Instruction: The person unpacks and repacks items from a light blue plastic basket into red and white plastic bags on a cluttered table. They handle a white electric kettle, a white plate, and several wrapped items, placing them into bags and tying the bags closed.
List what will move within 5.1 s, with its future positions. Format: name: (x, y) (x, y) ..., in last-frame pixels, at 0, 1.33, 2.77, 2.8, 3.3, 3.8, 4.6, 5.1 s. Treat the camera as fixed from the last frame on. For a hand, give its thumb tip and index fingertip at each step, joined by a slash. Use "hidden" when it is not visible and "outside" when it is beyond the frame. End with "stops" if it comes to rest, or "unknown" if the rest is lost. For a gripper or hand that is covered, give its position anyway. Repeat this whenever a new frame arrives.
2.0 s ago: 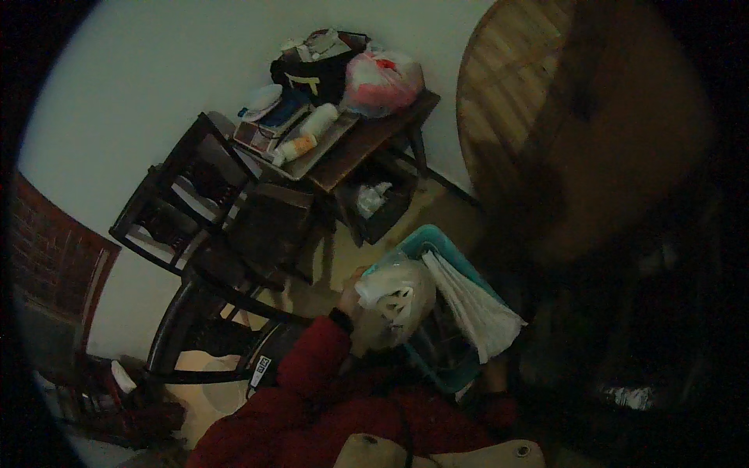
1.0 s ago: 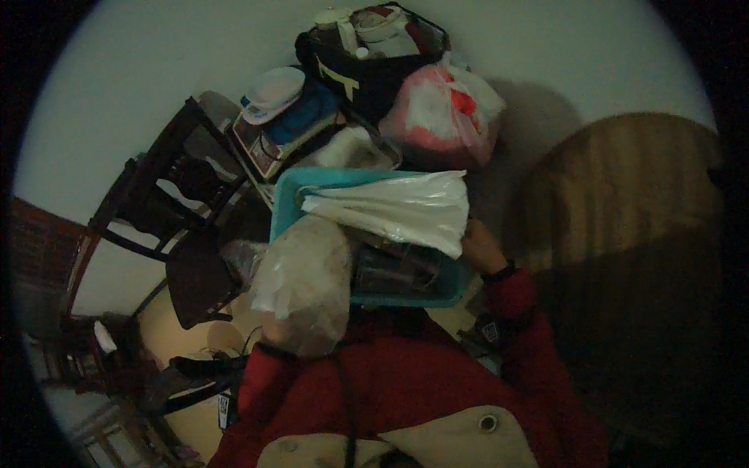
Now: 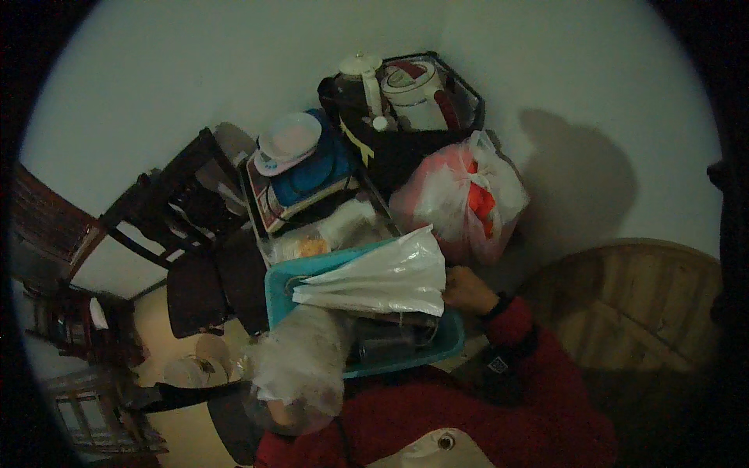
light blue plastic basket: (363, 311) (491, 43) (500, 71) stops
white electric kettle with dark red handles: (417, 96) (417, 96) (417, 96) (417, 96) (417, 96) (446, 124) (442, 126) (441, 120)
right hand: (432, 293)/(435, 285) (538, 67)/(540, 62) (495, 125)/(497, 126) (489, 128)/(493, 127) (475, 119)/(478, 116) (456, 138)/(474, 132) (457, 141)/(472, 136) (459, 132)/(480, 122)

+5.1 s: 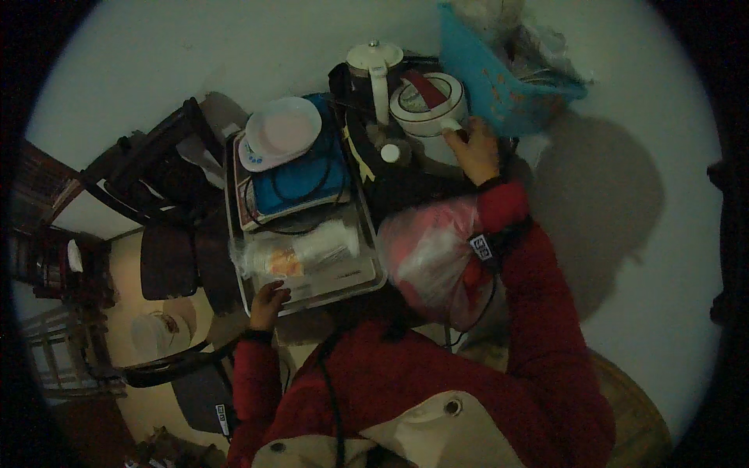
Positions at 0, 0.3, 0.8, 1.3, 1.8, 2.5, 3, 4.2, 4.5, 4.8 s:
light blue plastic basket: (509, 77) (509, 77) (509, 77) (509, 77) (509, 77) (509, 77) (509, 77) (526, 130) (401, 248) (320, 318)
clear blender jug with white lid and handle: (374, 76) (372, 72) (376, 73) (372, 77) (368, 83) (362, 94) stops
left hand: (282, 290)/(281, 282) (282, 300)/(282, 290) (276, 334)/(274, 328) (280, 334)/(277, 324) (279, 335)/(277, 328) (283, 322)/(281, 313) (285, 303)/(283, 292) (331, 163)/(338, 125) (240, 135)/(293, 123) (156, 250)/(185, 226)
right hand: (446, 130)/(472, 122) (367, 93)/(380, 85) (367, 83)/(369, 87) (371, 87)/(373, 89) (371, 99)/(375, 100) (400, 111)/(405, 96) (533, 124)/(534, 123) (576, 214)/(577, 192) (503, 315)/(510, 286) (380, 358)/(374, 345)

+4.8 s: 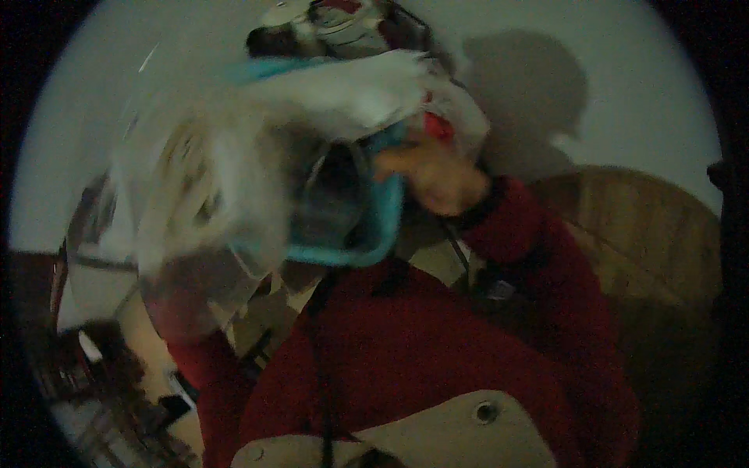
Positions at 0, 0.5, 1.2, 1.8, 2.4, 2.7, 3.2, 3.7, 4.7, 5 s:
light blue plastic basket: (310, 170) (244, 240) (323, 267) (354, 230) (354, 226) (396, 227) stops
red plastic bag: (438, 126) (438, 126) (438, 126) (438, 126) (428, 121) (434, 127) (447, 126) (460, 131) (465, 114) (470, 123)
left hand: (135, 206)/(160, 183) (165, 362)/(171, 344) (304, 413)/(297, 402) (328, 327)/(318, 316) (311, 312)/(303, 299) (252, 289)/(245, 275) (347, 169)/(345, 139) (396, 152)/(405, 126) (406, 116)/(409, 117) (407, 121)/(409, 120)
right hand: (389, 193)/(376, 175) (289, 253)/(277, 208) (354, 264)/(332, 242) (380, 208)/(366, 195) (419, 143)/(423, 142) (429, 132)/(428, 128) (449, 137)/(454, 138) (467, 147)/(462, 149) (523, 162)/(509, 163) (524, 164)/(512, 156)

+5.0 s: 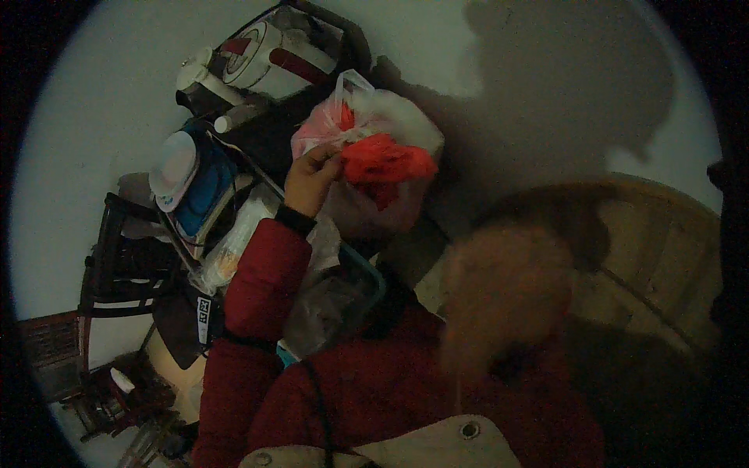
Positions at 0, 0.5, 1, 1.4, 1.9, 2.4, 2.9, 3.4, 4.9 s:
red plastic bag: (386, 161) (380, 178) (355, 160) (397, 184) (369, 176) (409, 151) (511, 126) outside (206, 194)
left hand: (335, 156)/(342, 151) (361, 166)/(362, 157) (324, 130)/(330, 128) (382, 173)/(390, 172) (387, 214)/(394, 208) (371, 169)/(366, 138) (365, 185)/(359, 141) (378, 166)/(351, 101) (162, 198)/(166, 179)
right hand: (449, 246)/(438, 223) (384, 160)/(377, 140) (368, 162)/(364, 151) (357, 177)/(354, 158) (364, 168)/(361, 151) (400, 151)/(387, 139) (581, 108)/(573, 90) outside (225, 158)/(210, 138)

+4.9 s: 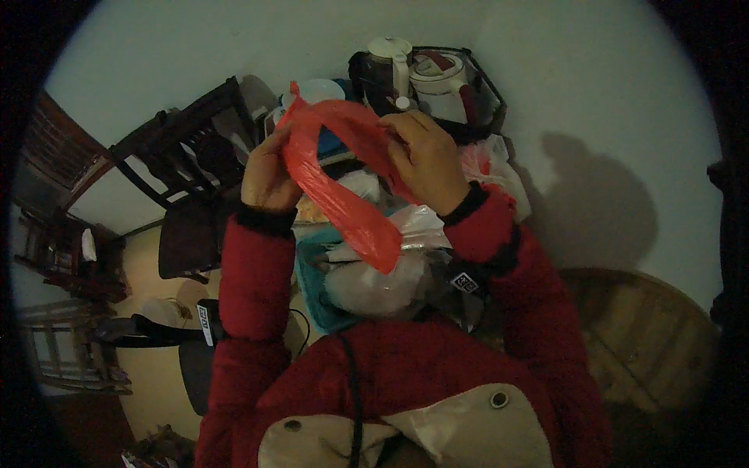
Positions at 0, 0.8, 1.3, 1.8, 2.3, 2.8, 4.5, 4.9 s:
white electric kettle with dark red handles: (442, 87) (442, 87) (442, 87) (442, 87) (442, 87) (442, 87) (465, 87) (496, 48)
red plastic bag: (334, 164) (363, 177) (331, 180) (330, 188) (326, 156) (313, 185) (320, 227) (320, 223)
left hand: (285, 126)/(305, 112) (279, 138)/(298, 120) (345, 149)/(353, 144) (352, 140)/(358, 143) (181, 157)/(204, 142) (250, 185)/(246, 162) (226, 252)/(231, 241) (225, 218)/(238, 215)
right hand: (384, 149)/(386, 117) (395, 132)/(397, 139) (378, 152)/(381, 155) (367, 152)/(372, 154) (444, 136)/(449, 140) (378, 145)/(375, 133) (486, 84)/(499, 92) (560, 58)/(558, 56)

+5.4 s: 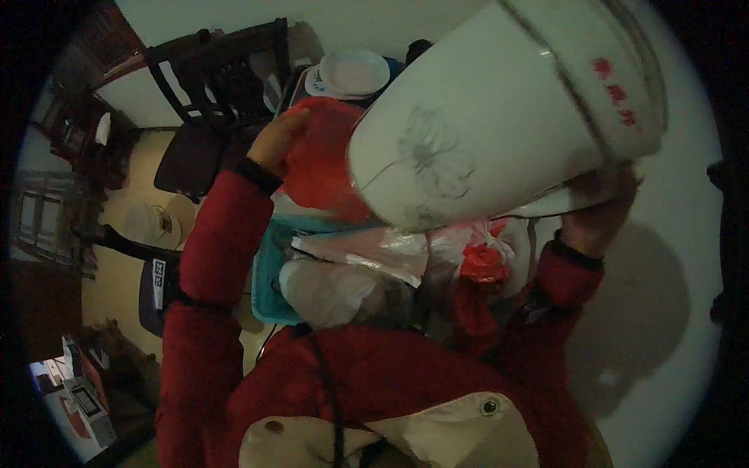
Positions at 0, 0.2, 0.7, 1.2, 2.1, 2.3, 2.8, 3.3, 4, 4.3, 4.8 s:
white electric kettle with dark red handles: (503, 117) (438, 111) (337, 128) (319, 129) (280, 171) (283, 169) (316, 141) (326, 137) (385, 121) (402, 111) (405, 161)
red plastic bag: (318, 158) (303, 171) (305, 196) (366, 140) (341, 155) (353, 167) (334, 151) (313, 136) (377, 119) (397, 111) (381, 160)
left hand: (308, 114)/(326, 112) (310, 133)/(324, 128) (278, 153)/(290, 153) (214, 127)/(242, 122) (228, 159)/(227, 147) (227, 158)/(227, 145) (226, 105)/(242, 88) (295, 27)/(325, 14) (276, 134)/(262, 75) (335, 118)/(321, 87) (366, 130)/(361, 101)
right hand: (625, 166)/(612, 144) (542, 138)/(532, 129) (379, 148)/(386, 142) (340, 178)/(355, 158) (344, 192)/(347, 189) (342, 214)/(351, 222) (345, 92)/(347, 95) (296, 74)/(300, 52) (280, 91)/(273, 69) (305, 73)/(298, 51) (411, 99)/(411, 77)

